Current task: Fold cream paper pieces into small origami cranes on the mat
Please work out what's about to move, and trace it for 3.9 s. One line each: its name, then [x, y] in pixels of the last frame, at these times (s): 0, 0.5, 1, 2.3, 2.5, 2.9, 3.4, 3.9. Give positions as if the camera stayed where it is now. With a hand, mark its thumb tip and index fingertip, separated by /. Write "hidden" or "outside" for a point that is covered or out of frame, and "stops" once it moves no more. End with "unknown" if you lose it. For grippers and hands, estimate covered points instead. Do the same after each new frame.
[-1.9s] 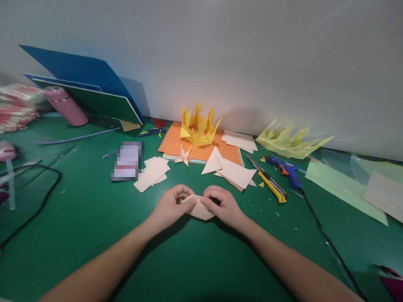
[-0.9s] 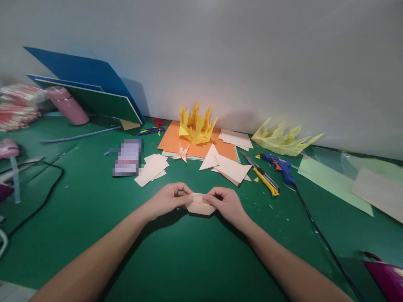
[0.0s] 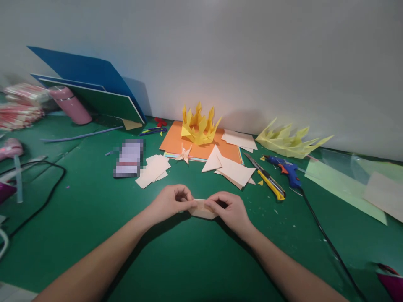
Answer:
folded cream paper piece: [202, 210] [201, 209] [202, 200] [201, 205] [203, 202] [201, 206] stops
left hand: [197, 204]/[190, 203] [199, 202]/[191, 202] [197, 198]/[192, 201] [195, 197]/[195, 192] [196, 202]/[195, 209] [196, 218]/[195, 220] [194, 216]/[190, 215] [194, 212]/[192, 215]
right hand: [206, 200]/[206, 207] [206, 200]/[204, 208] [212, 198]/[210, 202] [208, 198]/[207, 202] [210, 200]/[209, 203] [207, 220]/[204, 217] [208, 219]/[204, 217] [215, 215]/[213, 216]

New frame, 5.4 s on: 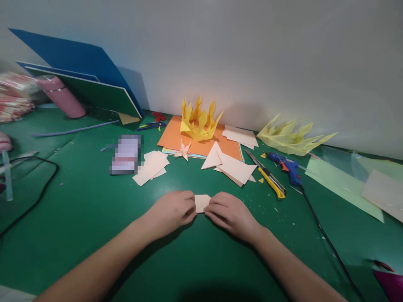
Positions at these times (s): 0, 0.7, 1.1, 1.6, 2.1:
left hand: [195, 210]/[191, 214] [196, 208]/[193, 216] [194, 204]/[191, 210] stops
right hand: [206, 213]/[204, 214] [206, 212]/[207, 215] [206, 205]/[208, 210] stops

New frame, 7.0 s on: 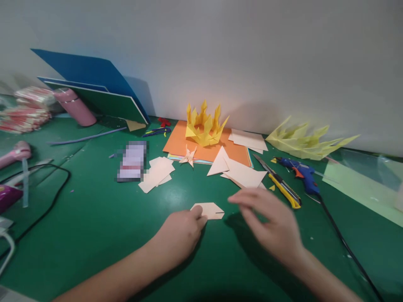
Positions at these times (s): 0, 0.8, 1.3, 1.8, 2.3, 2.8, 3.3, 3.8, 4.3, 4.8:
left hand: [195, 225]/[201, 227] [192, 221]/[198, 225] [188, 220]/[194, 227] [198, 214]/[199, 213] [198, 214]/[201, 216] [200, 214]/[201, 217] [199, 210]/[199, 219] [198, 210]/[197, 221] [197, 214]/[197, 223] [202, 216]/[198, 223]
right hand: [235, 211]/[221, 206] [221, 221]/[209, 217] [228, 220]/[217, 221] [211, 211]/[207, 206] [212, 211]/[207, 206] [211, 204]/[206, 208] [212, 214]/[207, 212] [213, 216]/[207, 212] [214, 215]/[208, 215] [223, 216]/[212, 216]

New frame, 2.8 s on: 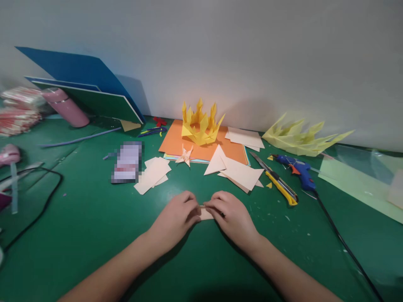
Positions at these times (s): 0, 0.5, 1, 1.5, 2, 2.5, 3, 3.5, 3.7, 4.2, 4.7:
left hand: [197, 215]/[198, 218] [196, 211]/[197, 220] [195, 211]/[195, 222] [195, 215]/[195, 224] [199, 217]/[196, 224] [200, 219]/[196, 223] [196, 218]/[193, 218] [193, 212]/[194, 216] [192, 213]/[194, 217] [193, 212]/[196, 219] [187, 209]/[194, 211]
right hand: [208, 204]/[203, 208] [209, 214]/[204, 213] [211, 217]/[205, 213] [211, 216]/[206, 215] [221, 216]/[209, 216] [206, 216]/[201, 216] [207, 213]/[200, 213] [204, 212]/[198, 213] [203, 212]/[197, 213] [203, 212]/[199, 216] [203, 212]/[200, 216]

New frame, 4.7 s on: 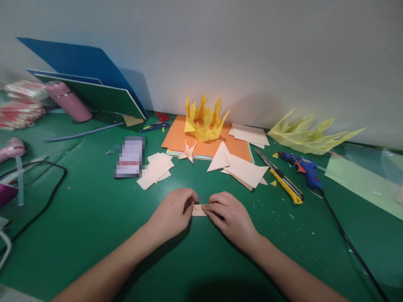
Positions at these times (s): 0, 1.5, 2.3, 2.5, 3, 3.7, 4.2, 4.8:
folded cream paper piece: [200, 211] [205, 211] [208, 209] [208, 208] [204, 195] [207, 197] [205, 201] [206, 202]
left hand: [189, 205]/[197, 207] [192, 216]/[196, 221] [203, 212]/[199, 218] [205, 211]/[204, 214] [203, 198]/[205, 203] [204, 193]/[203, 205] [204, 194]/[199, 210] [205, 195]/[202, 203]
right hand: [206, 208]/[202, 212] [211, 208]/[208, 213] [213, 216]/[208, 207] [214, 209]/[208, 209] [208, 198]/[203, 187] [207, 201]/[204, 193] [208, 203]/[204, 196] [209, 201]/[206, 199]

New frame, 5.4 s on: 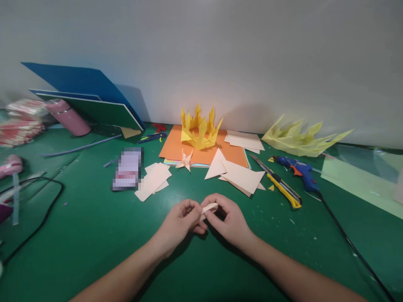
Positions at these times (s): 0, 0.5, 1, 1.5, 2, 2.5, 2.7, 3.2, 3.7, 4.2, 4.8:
folded cream paper piece: [206, 211] [205, 212] [206, 211] [206, 210] [205, 212] [206, 211] [206, 211] [205, 209] [202, 204] [199, 203] [197, 202]
left hand: [209, 204]/[202, 214] [207, 203]/[200, 212] [210, 209]/[202, 214] [208, 213]/[203, 215] [205, 212]/[199, 216] [205, 206]/[200, 213] [206, 206]/[201, 214] [210, 207]/[202, 210] [205, 202]/[197, 206] [204, 202]/[196, 205] [201, 201]/[196, 201]

